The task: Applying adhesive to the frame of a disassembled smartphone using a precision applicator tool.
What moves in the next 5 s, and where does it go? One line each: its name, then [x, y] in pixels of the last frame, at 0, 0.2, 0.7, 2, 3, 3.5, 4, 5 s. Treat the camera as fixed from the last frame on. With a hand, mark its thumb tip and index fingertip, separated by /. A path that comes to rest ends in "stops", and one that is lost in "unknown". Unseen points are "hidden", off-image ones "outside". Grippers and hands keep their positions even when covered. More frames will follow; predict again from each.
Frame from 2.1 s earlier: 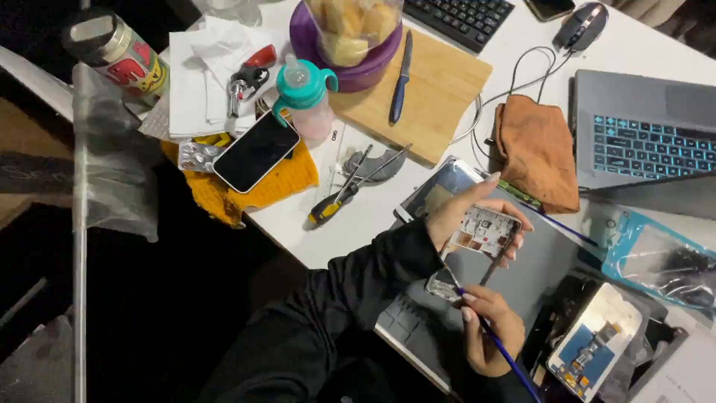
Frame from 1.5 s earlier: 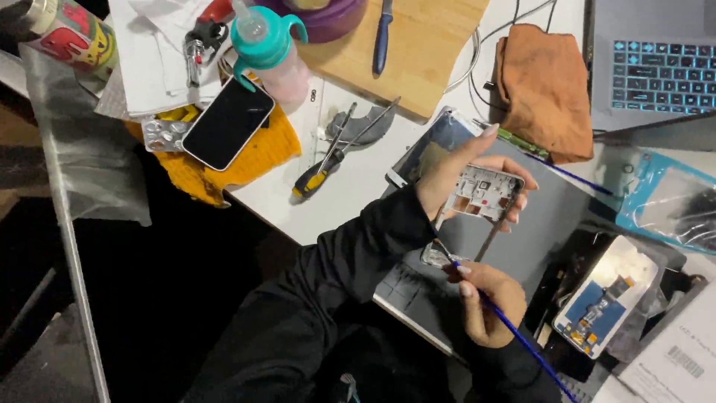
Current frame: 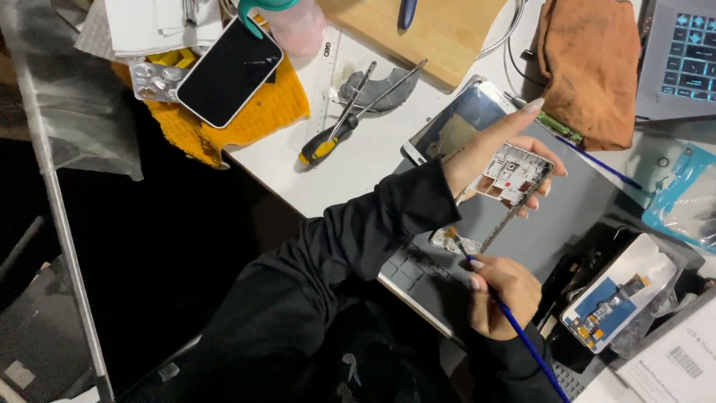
silver smartphone frame: [492, 201] [491, 202] [487, 199] [484, 202] [478, 206] [476, 210] stops
long blue-handled paintbrush: [510, 318] [515, 315] [515, 313] [517, 311] [534, 312] [523, 305] [518, 301] [522, 313]
left hand: [536, 105]/[561, 175] [541, 106]/[561, 176] [535, 103]/[556, 173] [539, 108]/[556, 179] [536, 112]/[549, 190] [540, 118]/[549, 197] [539, 122]/[547, 201] [541, 125]/[540, 204]

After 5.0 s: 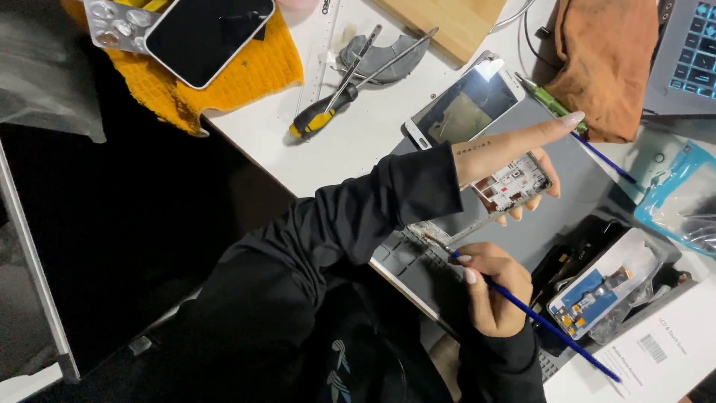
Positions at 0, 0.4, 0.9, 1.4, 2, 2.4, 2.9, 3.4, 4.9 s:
long blue-handled paintbrush: [522, 307] [509, 304] [512, 290] [510, 294] [510, 298] [524, 307] [515, 307] [520, 305] [541, 312]
right hand: [471, 269]/[468, 267] [461, 267]/[454, 262] [468, 257]/[465, 261] [464, 260]/[456, 257] [465, 261]/[460, 260] [480, 263]/[475, 262] [474, 260]/[465, 247] [471, 261]/[463, 256] [497, 262]/[488, 255]

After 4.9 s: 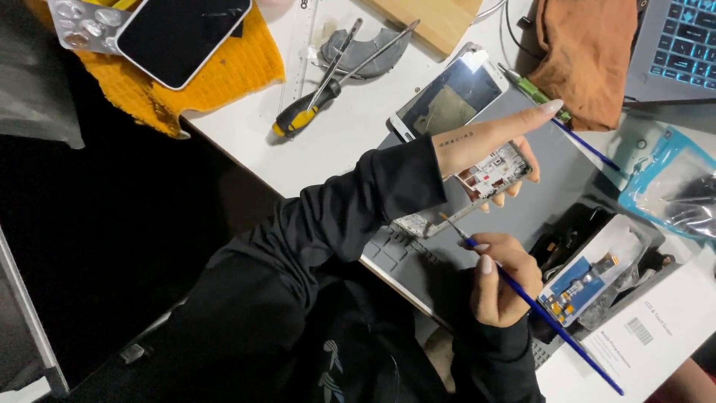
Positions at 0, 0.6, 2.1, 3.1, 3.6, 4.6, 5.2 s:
long blue-handled paintbrush: [530, 302] [505, 275] [520, 285] [527, 282] [519, 282] [493, 282] [503, 281]
left hand: [555, 109]/[538, 179] [552, 108]/[532, 173] [548, 111]/[528, 171] [551, 120]/[527, 177] [548, 119]/[524, 174] [545, 115]/[523, 171] [546, 120]/[526, 176]
right hand: [485, 255]/[477, 248] [466, 239]/[458, 234] [482, 235]/[484, 232] [494, 233]/[497, 231] [485, 235]/[486, 234] [454, 245]/[457, 244] [462, 244]/[464, 244]

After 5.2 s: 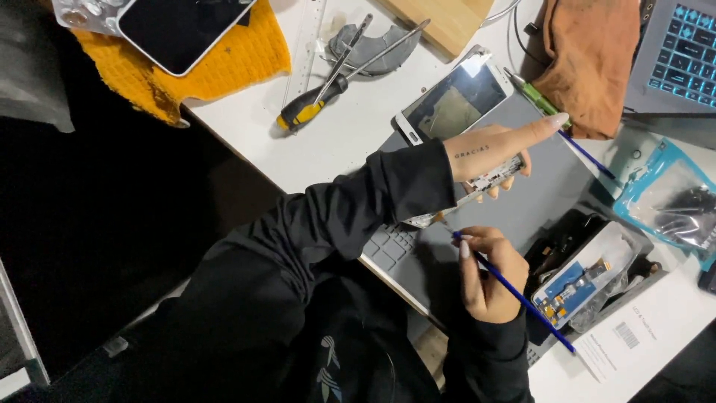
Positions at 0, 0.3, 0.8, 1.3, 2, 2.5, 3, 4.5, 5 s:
long blue-handled paintbrush: [505, 283] [501, 286] [498, 282] [503, 279] [520, 282] [515, 284] [516, 282] [510, 285] [510, 287]
left hand: [557, 125]/[530, 180] [558, 124]/[531, 178] [554, 116]/[529, 171] [557, 113]/[535, 169] [559, 110]/[536, 167] [560, 109]/[538, 166] [561, 107]/[540, 165] [563, 103]/[543, 165] [563, 96]/[541, 163]

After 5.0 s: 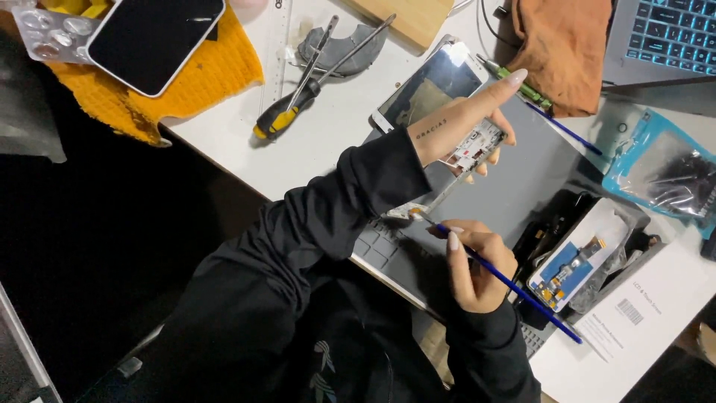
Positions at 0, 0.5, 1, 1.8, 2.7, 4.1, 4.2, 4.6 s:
silver smartphone frame: [447, 171] [449, 172] [448, 172] [449, 171] [451, 171] [454, 173] [458, 174] [478, 181]
long blue-handled paintbrush: [496, 273] [501, 271] [494, 274] [516, 271] [495, 263] [500, 274] [489, 274] [501, 278]
left hand: [518, 77]/[512, 146] [521, 74]/[515, 147] [521, 75]/[515, 149] [519, 71]/[517, 145] [522, 75]/[516, 147] [524, 72]/[518, 144] [528, 73]/[525, 146] [542, 83]/[542, 156]
right hand: [454, 239]/[455, 243] [463, 236]/[463, 236] [453, 240]/[456, 243] [467, 237]/[470, 247] [449, 236]/[455, 245] [458, 240]/[459, 241] [446, 246]/[450, 251] [461, 245]/[462, 240]

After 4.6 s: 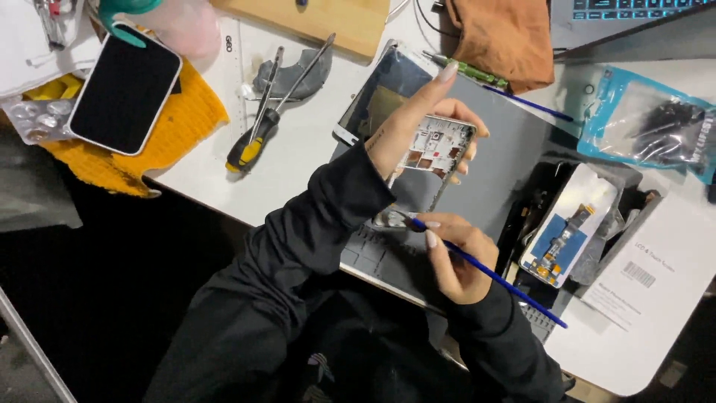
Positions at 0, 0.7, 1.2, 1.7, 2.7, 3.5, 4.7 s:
silver smartphone frame: [424, 174] [439, 192] [441, 195] [448, 202] [444, 208] [440, 201] [445, 196]
long blue-handled paintbrush: [475, 263] [487, 266] [492, 267] [505, 268] [545, 269] [557, 266] [536, 265]
left hand: [452, 71]/[483, 137] [475, 97]/[504, 162] [473, 101]/[504, 162] [480, 113]/[505, 172] [500, 135]/[511, 187] [495, 117]/[511, 172] [483, 108]/[508, 155]
right hand: [432, 238]/[431, 232] [434, 231]/[434, 226] [445, 228]/[446, 230] [463, 224]/[463, 232] [505, 213]/[495, 232] [527, 207]/[510, 225] [504, 210]/[490, 231]

